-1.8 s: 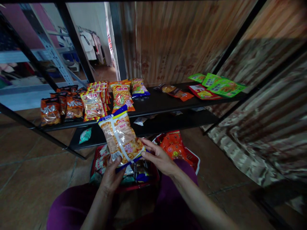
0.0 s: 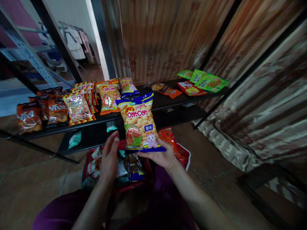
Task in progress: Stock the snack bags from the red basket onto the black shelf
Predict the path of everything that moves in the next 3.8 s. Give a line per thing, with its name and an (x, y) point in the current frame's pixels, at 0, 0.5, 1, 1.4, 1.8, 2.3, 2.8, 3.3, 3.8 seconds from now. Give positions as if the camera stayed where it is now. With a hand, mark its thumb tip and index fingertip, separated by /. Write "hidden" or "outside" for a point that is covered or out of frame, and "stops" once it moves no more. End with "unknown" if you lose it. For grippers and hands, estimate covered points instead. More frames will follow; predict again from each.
yellow snack bag with blue edges: (139, 123) (131, 131) (139, 130) (147, 120) (141, 97) (134, 90) (132, 91) stops
left hand: (118, 138)/(119, 133) (120, 133)/(125, 130) (128, 131)/(131, 126) (143, 130)/(136, 121) (137, 103)/(130, 99) (132, 99)/(129, 93) (132, 99)/(126, 93) (134, 99)/(127, 93) (135, 99)/(128, 94)
right hand: (156, 137)/(143, 135) (154, 133)/(136, 139) (152, 142)/(147, 137) (159, 127)/(154, 127) (151, 104)/(150, 101) (143, 96)/(142, 94) (139, 95)/(138, 95) stops

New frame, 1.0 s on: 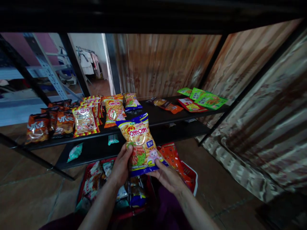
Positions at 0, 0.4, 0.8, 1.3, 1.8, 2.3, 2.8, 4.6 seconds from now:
yellow snack bag with blue edges: (141, 144) (149, 133) (144, 110) (137, 103) (135, 104) stops
left hand: (132, 145)/(134, 140) (146, 144)/(139, 134) (140, 117)/(133, 112) (135, 113)/(132, 107) (135, 112)/(129, 107) (137, 113)/(130, 107) (138, 112)/(131, 107) (141, 180)/(144, 179)
right hand: (156, 157)/(150, 151) (162, 142)/(157, 141) (153, 118)/(153, 115) (145, 110)/(144, 108) (142, 109)/(140, 108) (142, 110)/(140, 109) (142, 110)/(141, 110) (160, 174)/(155, 166)

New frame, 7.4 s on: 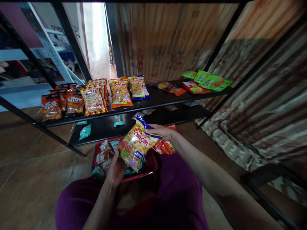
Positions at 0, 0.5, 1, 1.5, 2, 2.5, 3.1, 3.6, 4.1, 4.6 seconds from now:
yellow snack bag with blue edges: (138, 144) (130, 141) (137, 150) (125, 144) (124, 142) (132, 140) (135, 133) stops
left hand: (119, 150)/(124, 145) (122, 156)/(124, 151) (128, 161)/(128, 151) (120, 148)/(120, 145) (117, 144)/(122, 140) (122, 142)/(128, 141) (128, 150)/(130, 150) (130, 150)/(131, 151) (132, 152)/(132, 153) (129, 150)/(130, 154)
right hand: (144, 131)/(140, 131) (143, 126)/(137, 127) (137, 122)/(137, 127) (139, 145)/(134, 142) (139, 148)/(135, 142) (144, 140)/(143, 141) (147, 136)/(145, 136) (144, 138)/(143, 136) stops

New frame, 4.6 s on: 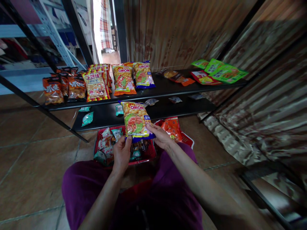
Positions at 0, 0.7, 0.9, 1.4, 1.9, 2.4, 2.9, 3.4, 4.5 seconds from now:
yellow snack bag with blue edges: (137, 120) (138, 122) (139, 122) (138, 119) (136, 122) (138, 119) (139, 119) (134, 112) (141, 139)
left hand: (131, 136)/(133, 140) (131, 140)/(133, 141) (132, 140)/(133, 142) (131, 135)/(132, 135) (133, 137)/(130, 137) (128, 137)/(131, 138) (130, 137)/(130, 140) (137, 129)/(128, 119) (134, 146)/(134, 136)
right hand: (146, 125)/(144, 125) (146, 126)/(144, 124) (146, 127)/(145, 124) (145, 123)/(144, 122) (144, 126)/(142, 125) (145, 127)/(144, 124) (146, 127)/(146, 123) (141, 129)/(143, 118) (144, 117)/(147, 118)

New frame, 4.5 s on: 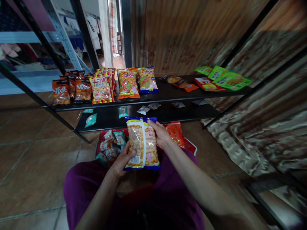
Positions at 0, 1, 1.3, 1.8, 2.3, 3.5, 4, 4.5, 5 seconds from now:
yellow snack bag with blue edges: (143, 143) (138, 142) (132, 138) (129, 136) (128, 136) (141, 132) (153, 124) (145, 126) (141, 128)
left hand: (136, 150)/(136, 140) (134, 149)/(134, 145) (128, 145)/(128, 142) (124, 143)/(125, 139) (125, 142)/(126, 139) (135, 140)/(134, 133) (139, 132)/(142, 130) (140, 139)/(138, 130) (138, 152)/(134, 131)
right hand: (147, 121)/(149, 123) (145, 118)/(145, 121) (142, 131)/(139, 126) (140, 140)/(136, 134) (142, 139)/(138, 137) (141, 155)/(149, 129) (166, 134)/(152, 130) (158, 134)/(153, 127) (151, 141)/(150, 126)

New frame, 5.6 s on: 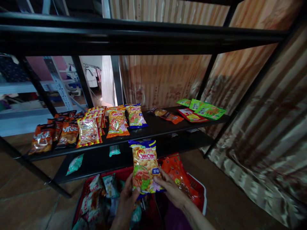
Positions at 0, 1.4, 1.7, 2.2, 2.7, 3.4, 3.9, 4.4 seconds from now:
yellow snack bag with blue edges: (146, 167) (140, 117) stops
left hand: (138, 183)/(135, 171) (138, 127)/(133, 121) (140, 126)/(133, 119) (138, 116)/(130, 114) (138, 114)/(134, 113) (138, 117)/(129, 115) (141, 126)/(134, 120) (140, 121)/(133, 116)
right hand: (154, 176)/(150, 165) (144, 123)/(143, 119) (144, 121)/(146, 116) (145, 116)/(144, 111) (144, 114)/(143, 111) (145, 116)/(146, 112) (145, 118)/(145, 113) (145, 120)/(144, 116)

